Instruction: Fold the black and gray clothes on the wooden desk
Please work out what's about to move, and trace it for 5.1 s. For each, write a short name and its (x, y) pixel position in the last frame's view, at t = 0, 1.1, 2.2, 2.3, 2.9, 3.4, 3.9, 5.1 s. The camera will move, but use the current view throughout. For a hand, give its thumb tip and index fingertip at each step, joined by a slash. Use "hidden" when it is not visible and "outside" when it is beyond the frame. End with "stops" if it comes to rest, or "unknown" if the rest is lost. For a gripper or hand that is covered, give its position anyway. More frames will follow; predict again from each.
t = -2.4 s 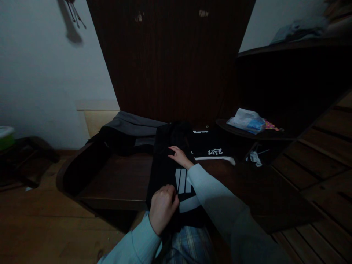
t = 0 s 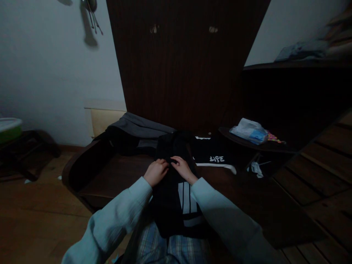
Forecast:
left hand: (167, 169)/(168, 168) (168, 160)/(171, 156) (169, 165)/(175, 159) (169, 165)/(175, 159) (169, 165)/(172, 165) (168, 164)/(171, 166) (168, 164)/(171, 166) (169, 170)/(171, 161)
right hand: (172, 163)/(169, 159) (175, 161)/(171, 161) (175, 164)/(172, 163) (176, 164)/(173, 163) (180, 155)/(179, 156) (173, 160)/(173, 163) (174, 162)/(173, 163) (169, 166)/(170, 158)

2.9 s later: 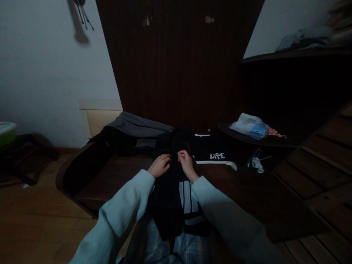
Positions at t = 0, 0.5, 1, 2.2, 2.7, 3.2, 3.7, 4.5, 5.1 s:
black Nike sweatshirt: (175, 182) (174, 183) (175, 183) (174, 183) (177, 185) (176, 182) (177, 190) (178, 203) (175, 176)
left hand: (168, 164)/(172, 164) (167, 164)/(171, 166) (167, 163)/(171, 165) (169, 169)/(170, 160) (154, 196)/(159, 194) (151, 221)/(153, 213) unknown
right hand: (179, 154)/(178, 155) (173, 159)/(172, 162) (173, 161)/(172, 163) (168, 165)/(169, 157) (201, 188)/(196, 176) (226, 225)/(223, 219) (212, 241)/(210, 231) (219, 259)/(217, 250) (210, 181)/(207, 180)

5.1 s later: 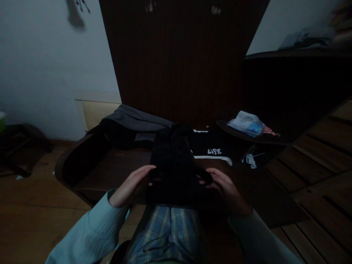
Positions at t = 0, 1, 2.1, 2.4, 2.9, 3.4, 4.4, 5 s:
black Nike sweatshirt: (175, 169) (172, 162) (173, 164) stops
left hand: (152, 169)/(157, 169) (152, 160)/(153, 156) (154, 185)/(154, 174) (152, 184)/(152, 174) stops
right hand: (208, 174)/(205, 173) (194, 160)/(192, 160) (193, 184)/(195, 164) (196, 183)/(197, 164) (200, 175)/(202, 165) (198, 181)/(198, 168) (200, 187)/(198, 168) (200, 186)/(201, 167)

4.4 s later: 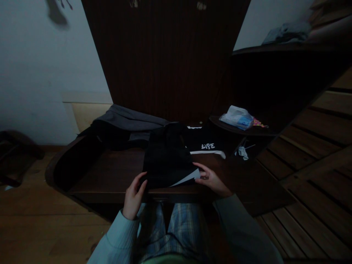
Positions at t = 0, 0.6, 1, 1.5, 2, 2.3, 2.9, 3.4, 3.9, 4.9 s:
black Nike sweatshirt: (168, 161) (169, 162) (169, 161) (169, 160) (168, 160) (168, 159) (169, 159) (170, 167) stops
left hand: (147, 180)/(146, 173) (147, 181)/(146, 173) (147, 181)/(146, 173) (147, 181)/(147, 174) (146, 180)/(146, 174) (145, 180)/(145, 174) (145, 180)/(144, 174) (142, 188)/(143, 182) (142, 191)/(146, 186) (156, 176)/(154, 167)
right hand: (195, 181)/(193, 164) (195, 180)/(196, 162) (195, 179)/(198, 167) (194, 178)/(193, 178) (193, 178)/(194, 178) (193, 178)/(194, 177) (195, 180)/(196, 185) (197, 184)/(197, 184) (198, 184)/(198, 178) (183, 172)/(184, 165)

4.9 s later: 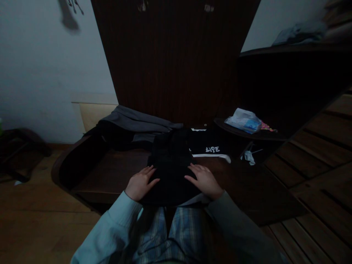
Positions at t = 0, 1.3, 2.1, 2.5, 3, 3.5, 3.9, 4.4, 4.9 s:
left hand: (159, 178)/(157, 169) (170, 160)/(169, 158) (169, 159)/(169, 159) (170, 156)/(169, 156) (170, 158)/(169, 157) (170, 156)/(167, 155) (169, 157)/(167, 158) (170, 156)/(169, 157) (170, 157)/(171, 156)
right hand: (186, 175)/(188, 168) (176, 162)/(179, 157) (178, 160)/(180, 159) (177, 159)/(179, 158) (178, 161)/(179, 160) (178, 158)/(179, 158) (179, 158)/(181, 159) stops

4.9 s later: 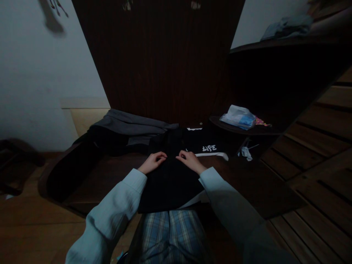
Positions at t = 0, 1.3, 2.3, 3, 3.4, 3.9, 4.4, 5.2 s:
black Nike sweatshirt: (171, 176) (170, 180) (169, 186) (168, 189) (168, 188) (170, 189) (171, 185) (168, 170)
left hand: (166, 159)/(167, 158) (142, 225)/(153, 191) (138, 207)/(152, 196) (156, 158)/(161, 151) (136, 182)/(149, 169) (144, 209)/(153, 201) (146, 185)/(146, 183) (145, 153)/(147, 158)
right hand: (176, 157)/(179, 159) (203, 197)/(194, 185) (201, 203)/(189, 195) (203, 202)/(193, 198) (204, 203)/(192, 198) (207, 210)/(195, 201) (203, 178)/(199, 178) (184, 155)/(186, 159)

